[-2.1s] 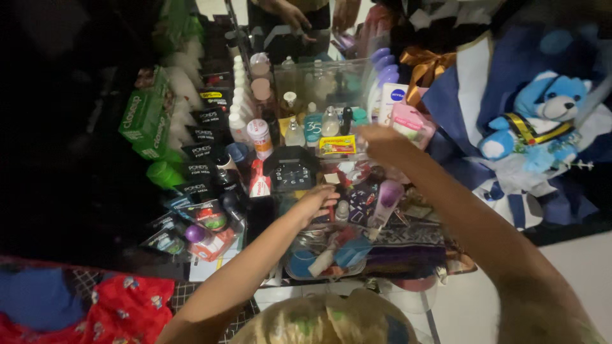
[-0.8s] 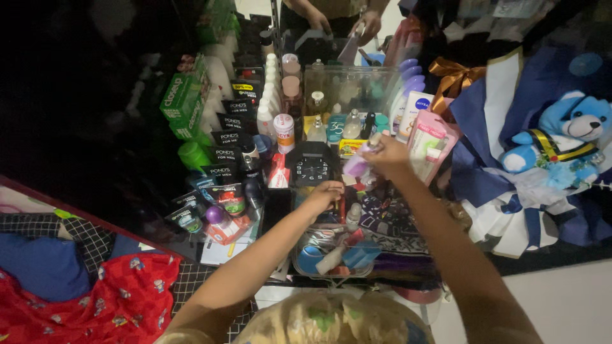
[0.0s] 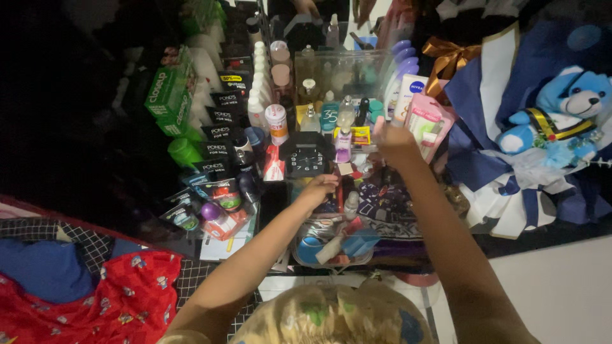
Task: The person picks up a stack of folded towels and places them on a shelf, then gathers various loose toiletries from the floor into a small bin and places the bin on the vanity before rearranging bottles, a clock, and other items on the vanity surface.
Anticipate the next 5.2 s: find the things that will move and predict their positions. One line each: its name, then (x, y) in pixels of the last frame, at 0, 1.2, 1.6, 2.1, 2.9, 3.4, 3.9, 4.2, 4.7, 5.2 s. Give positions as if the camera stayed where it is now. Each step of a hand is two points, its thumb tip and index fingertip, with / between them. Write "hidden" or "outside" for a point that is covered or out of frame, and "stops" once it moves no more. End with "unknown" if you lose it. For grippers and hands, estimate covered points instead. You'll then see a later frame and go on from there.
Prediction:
clear case of yellow perfume vials: (456, 201) (456, 201) (456, 201) (429, 197) (338, 185) (309, 180) stops
left hand: (333, 189)/(337, 180) (337, 192)/(341, 182) (338, 190)/(343, 181) (344, 187)/(350, 180) (305, 179)/(312, 170) (293, 179)/(295, 169) (292, 181)/(293, 170) (293, 178)/(295, 170) (325, 213)/(333, 203) (328, 209)/(331, 202)
right hand: (368, 150)/(378, 142) (347, 175)/(346, 162) (357, 177)/(356, 163) (429, 203)/(439, 179) (350, 195)/(350, 170) (316, 190)/(311, 165) (315, 190)/(310, 165) (345, 199)/(338, 193) (347, 202)/(347, 193) (360, 204)/(365, 203)

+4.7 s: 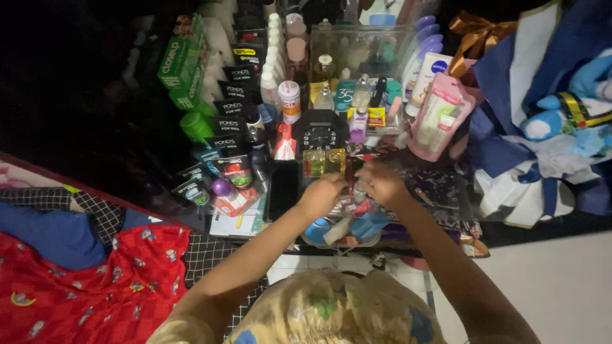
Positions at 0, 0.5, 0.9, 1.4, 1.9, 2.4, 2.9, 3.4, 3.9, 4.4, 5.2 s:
silver pill blister pack: (470, 230) (470, 230) (470, 230) (470, 230) (470, 230) (478, 225) (477, 224) (355, 197) (346, 193) (351, 190) (431, 176)
left hand: (336, 194)/(345, 185) (339, 192)/(342, 184) (355, 184)/(354, 182) (402, 194)/(401, 191) (464, 201)/(467, 198) (429, 189)/(438, 185) (396, 179)/(402, 175) (337, 185)/(345, 172) (335, 199)/(341, 176) (341, 200)/(344, 179) (355, 197)/(359, 182)
right hand: (360, 184)/(359, 175) (373, 187)/(377, 186) (374, 192)/(370, 188) (410, 197)/(406, 195) (513, 226)/(516, 221) (503, 214)/(506, 211) (470, 241)/(475, 238) (372, 203)/(372, 199) (354, 193)/(356, 190) (354, 199)/(356, 184) (443, 184)/(444, 169)

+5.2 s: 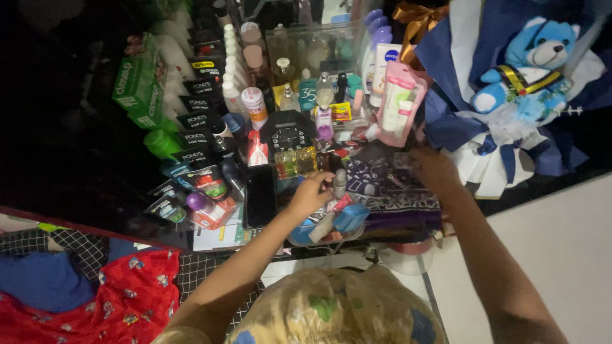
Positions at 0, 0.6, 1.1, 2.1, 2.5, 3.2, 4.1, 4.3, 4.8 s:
left hand: (332, 192)/(334, 177) (333, 195)/(334, 180) (326, 194)/(327, 180) (300, 188)/(302, 175) (290, 187)/(291, 175) (281, 188)/(281, 173) (279, 216)/(269, 182) (281, 213)/(267, 180) (230, 170)/(235, 154)
right hand: (413, 168)/(412, 154) (411, 166)/(407, 151) (395, 179)/(397, 166) (343, 109)/(344, 106) (337, 110)/(339, 109) (348, 123)/(346, 113) (362, 175)/(358, 168) (361, 175)/(358, 168) (394, 143)/(384, 132)

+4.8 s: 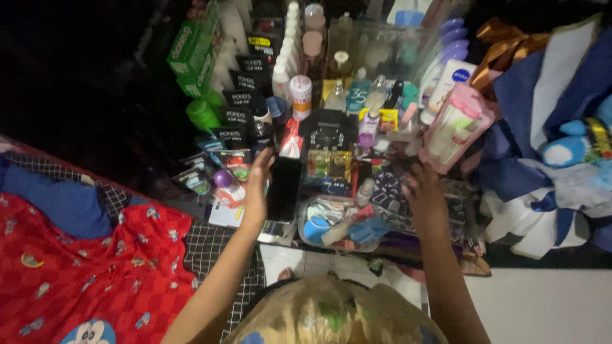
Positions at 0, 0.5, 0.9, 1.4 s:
left hand: (258, 169)/(267, 151) (247, 180)/(267, 163) (244, 231)/(268, 206) (234, 314)/(262, 277)
right hand: (432, 180)/(423, 164) (445, 190)/(427, 172) (451, 245)/(430, 221) (480, 338)/(456, 302)

